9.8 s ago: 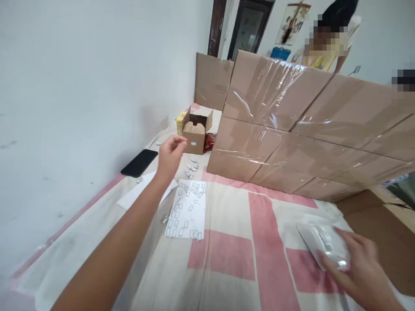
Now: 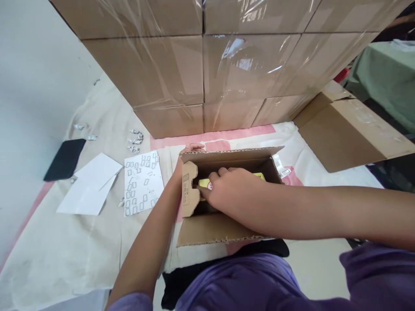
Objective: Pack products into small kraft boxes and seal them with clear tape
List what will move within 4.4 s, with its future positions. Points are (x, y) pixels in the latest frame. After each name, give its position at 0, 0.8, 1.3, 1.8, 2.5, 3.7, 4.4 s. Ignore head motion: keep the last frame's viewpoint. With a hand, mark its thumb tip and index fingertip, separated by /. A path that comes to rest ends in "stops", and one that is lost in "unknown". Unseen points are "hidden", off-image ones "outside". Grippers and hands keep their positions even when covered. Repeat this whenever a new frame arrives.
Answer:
small kraft box: (230, 199) (237, 201) (237, 202) (237, 193) (231, 192) (221, 171) (221, 171)
yellow snack box: (227, 183) (242, 185) stops
white tape dispenser: (281, 168) (281, 168) (281, 168) (281, 168) (281, 168) (278, 159) (275, 165)
white sheet of labels: (143, 182) (143, 182) (143, 182) (152, 196) (138, 199) stops
left hand: (190, 141)/(202, 148) (200, 175)/(201, 154) (197, 193)/(209, 172) (156, 169)/(145, 166) (189, 206)/(175, 178) (292, 184)/(289, 163) (282, 178)/(273, 149)
right hand: (220, 197)/(210, 189) (287, 180)/(265, 180) (299, 195)/(271, 175) (294, 199)/(276, 178) (276, 181)/(278, 160) (281, 141)/(284, 159) (288, 143)/(287, 155)

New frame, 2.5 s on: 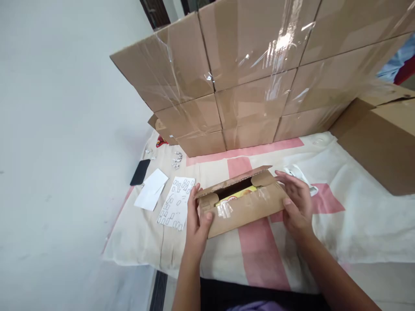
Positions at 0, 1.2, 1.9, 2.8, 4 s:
small kraft box: (240, 204) (232, 185) stops
left hand: (203, 209)/(196, 188) (320, 204)/(315, 180) (308, 197)/(293, 165) (308, 195)/(294, 164) (327, 213)/(331, 194)
right hand: (283, 197)/(285, 177) (302, 157)/(309, 176) (307, 159)/(311, 172) (312, 193)/(334, 196) (320, 212)/(354, 220)

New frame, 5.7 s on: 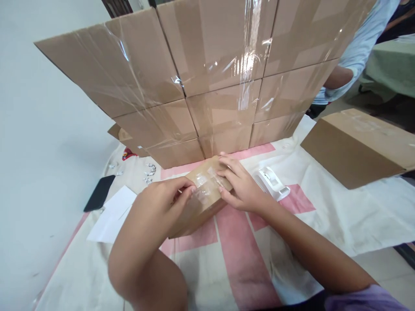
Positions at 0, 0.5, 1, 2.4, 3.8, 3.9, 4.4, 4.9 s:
small kraft box: (201, 195) (207, 200) (202, 201) (200, 183) stops
strip of clear tape: (206, 184) (219, 184) hidden (202, 173) stops
left hand: (192, 187)/(194, 199) (214, 180)/(213, 191) (222, 180)/(220, 182) (102, 221)/(79, 213) (143, 236)/(142, 231) (142, 236)/(141, 231) (142, 235)/(137, 231) (138, 241)/(138, 229)
right hand: (219, 189)/(213, 175) (227, 199)/(218, 175) (228, 197)/(224, 171) (226, 195)/(221, 179) stops

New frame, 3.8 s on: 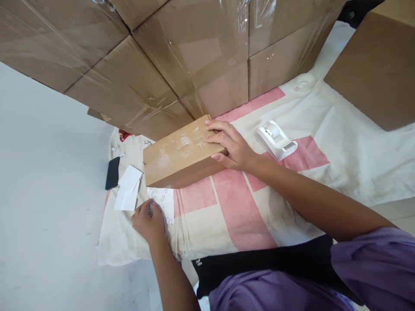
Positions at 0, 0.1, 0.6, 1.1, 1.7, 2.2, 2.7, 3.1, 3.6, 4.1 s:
small white label sticker: hidden hidden hidden hidden hidden (147, 208) (144, 208) (143, 209) (142, 215) (139, 216)
left hand: (153, 204)/(152, 200) (152, 204)/(151, 200) (152, 203)/(149, 200) (150, 208)/(148, 199) (150, 208)/(148, 200) (152, 206)/(145, 202) (149, 213)/(145, 202) (151, 208)/(144, 202) (145, 211)/(145, 205) (144, 211)/(135, 207)

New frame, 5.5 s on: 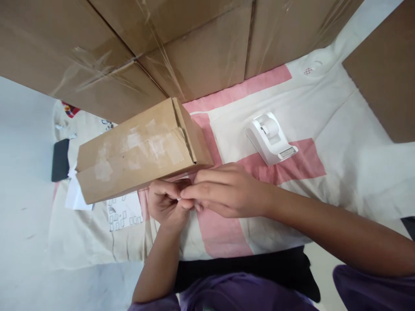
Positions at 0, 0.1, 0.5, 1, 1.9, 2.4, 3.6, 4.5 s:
small kraft box: (143, 151) (143, 151) (143, 151) (143, 151) (143, 151) (143, 151) (155, 141) (155, 142)
small white label sticker: (180, 198) (180, 198) (188, 196) (188, 192) (195, 187) (228, 122) (215, 138) (210, 139)
left hand: (192, 203)/(178, 199) (192, 201)/(179, 198) (200, 200)/(185, 197) (197, 196)/(189, 189) (191, 186)/(186, 190) (92, 183)/(98, 163) (101, 178)/(93, 165) (106, 178)/(94, 165)
right hand: (195, 199)/(185, 201) (195, 197)/(187, 200) (196, 190)/(193, 192) (196, 193)/(204, 193) (202, 188)/(208, 195) (234, 126)/(222, 127) (215, 140)/(217, 151) (207, 140)/(216, 153)

